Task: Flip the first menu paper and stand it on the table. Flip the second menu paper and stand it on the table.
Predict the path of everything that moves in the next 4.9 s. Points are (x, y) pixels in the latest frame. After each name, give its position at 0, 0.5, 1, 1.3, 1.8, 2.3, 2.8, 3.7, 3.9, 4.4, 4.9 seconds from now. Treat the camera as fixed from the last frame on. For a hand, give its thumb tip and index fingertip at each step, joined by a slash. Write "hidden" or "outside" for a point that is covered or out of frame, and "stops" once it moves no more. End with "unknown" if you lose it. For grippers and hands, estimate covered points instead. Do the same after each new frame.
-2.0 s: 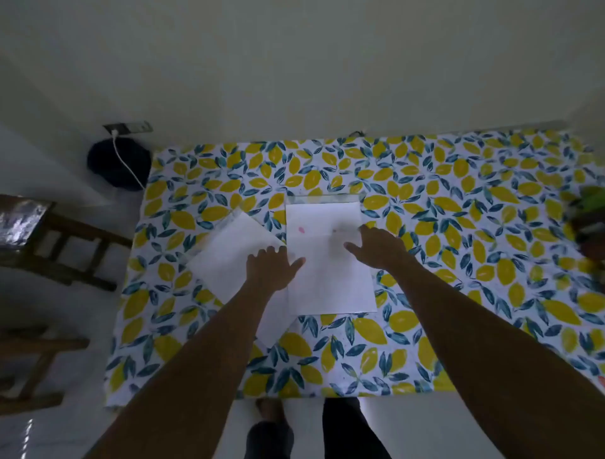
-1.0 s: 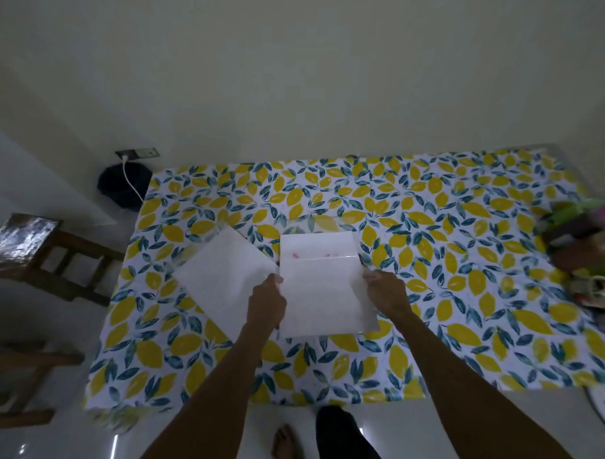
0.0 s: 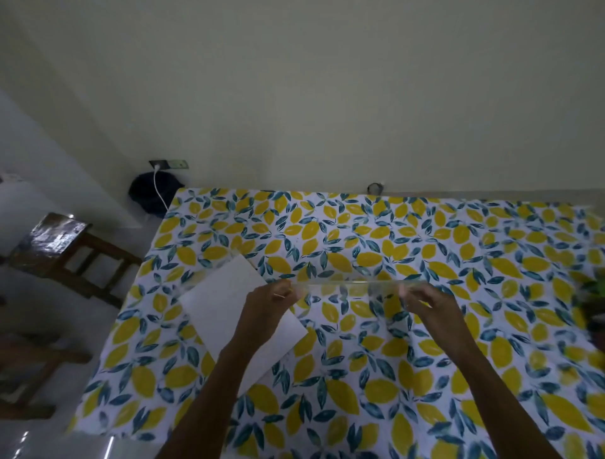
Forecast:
Chinese food menu stand: (348, 287) (346, 254) stops
Thai food menu stand: (236, 317) (236, 317) (236, 317) (236, 317) (236, 317) (236, 317) (235, 324) (224, 373) (227, 332) (226, 262) (233, 249)
left hand: (299, 292)/(295, 297) (300, 265)/(298, 265) (301, 268)/(298, 269) (297, 279)/(290, 270) (216, 354)/(211, 343) (200, 342)/(191, 336) (195, 336)/(185, 326) (163, 372)/(174, 355) (166, 337)/(178, 323) (184, 267)/(175, 283) (190, 255)/(190, 266)
right hand: (402, 295)/(399, 293) (388, 264)/(385, 265) (383, 269)/(383, 272) (382, 278)/(385, 272) (285, 328)/(290, 314) (258, 309)/(269, 293) (275, 316)/(277, 307) (279, 387)/(275, 367) (274, 343)/(268, 330) (272, 266)/(275, 264) (278, 273)/(285, 258)

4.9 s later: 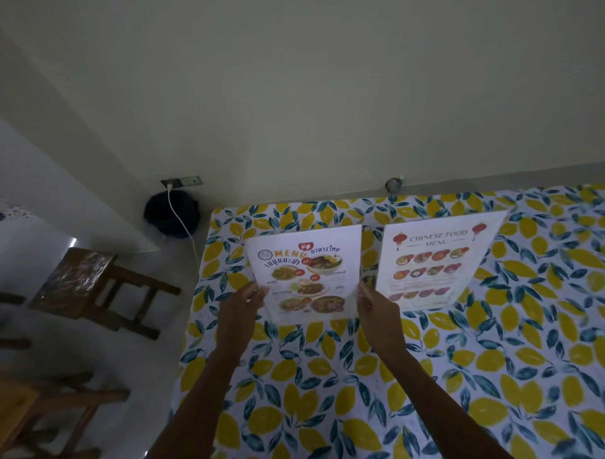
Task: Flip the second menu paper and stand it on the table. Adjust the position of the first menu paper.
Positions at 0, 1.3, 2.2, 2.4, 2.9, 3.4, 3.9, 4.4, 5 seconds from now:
Chinese food menu stand: (433, 263) (433, 263) (434, 266) (460, 267) outside outside outside outside outside
left hand: (265, 288)/(264, 300) (357, 330)/(336, 307) (410, 284)/(392, 283) (440, 289)/(417, 282) (604, 288)/(581, 276) outside outside outside outside
right hand: (362, 296)/(363, 278) (464, 327)/(468, 301) (492, 272)/(503, 276) (527, 276)/(538, 281) outside outside outside outside outside

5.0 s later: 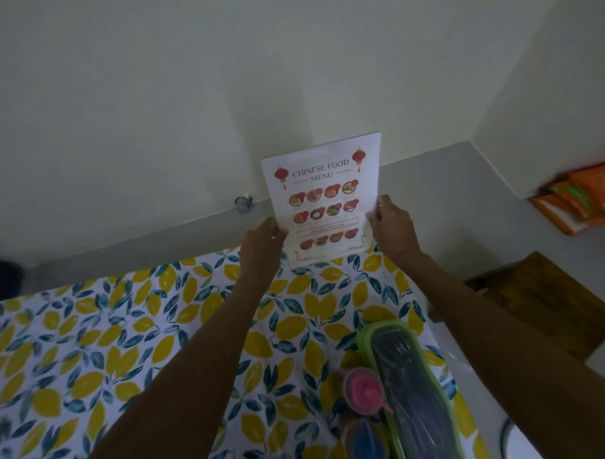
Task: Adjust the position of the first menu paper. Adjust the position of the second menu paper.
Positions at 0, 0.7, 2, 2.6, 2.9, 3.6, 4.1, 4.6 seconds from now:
left hand: (284, 230)/(277, 237) (273, 257)/(254, 244) outside outside outside outside outside outside
right hand: (370, 212)/(376, 214) (361, 246)/(371, 225) outside outside outside outside outside outside

